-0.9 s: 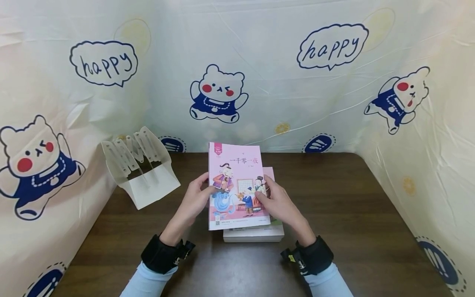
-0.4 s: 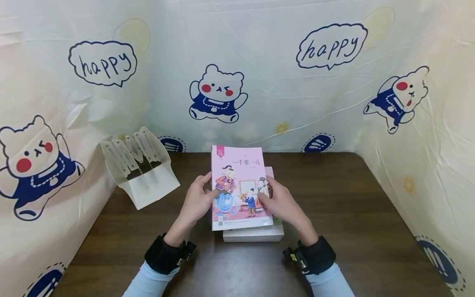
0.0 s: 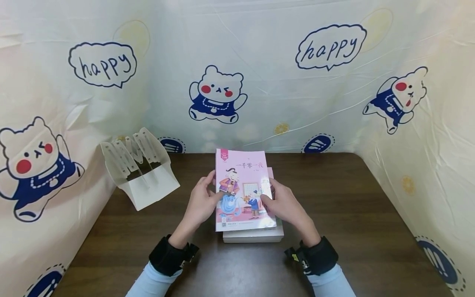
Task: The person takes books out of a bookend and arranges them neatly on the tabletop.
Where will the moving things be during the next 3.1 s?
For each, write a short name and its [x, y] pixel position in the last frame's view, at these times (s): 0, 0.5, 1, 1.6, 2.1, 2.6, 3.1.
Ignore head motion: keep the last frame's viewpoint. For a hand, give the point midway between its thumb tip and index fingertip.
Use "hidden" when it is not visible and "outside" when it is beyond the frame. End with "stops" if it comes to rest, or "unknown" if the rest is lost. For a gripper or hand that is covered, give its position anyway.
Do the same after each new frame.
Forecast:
pink illustrated storybook: [243, 189] [249, 191] [251, 193] [252, 197] stops
left hand: [212, 181] [219, 187] [221, 190] [224, 196] [224, 200] stops
right hand: [255, 189] [261, 190] [263, 193] [263, 199] stops

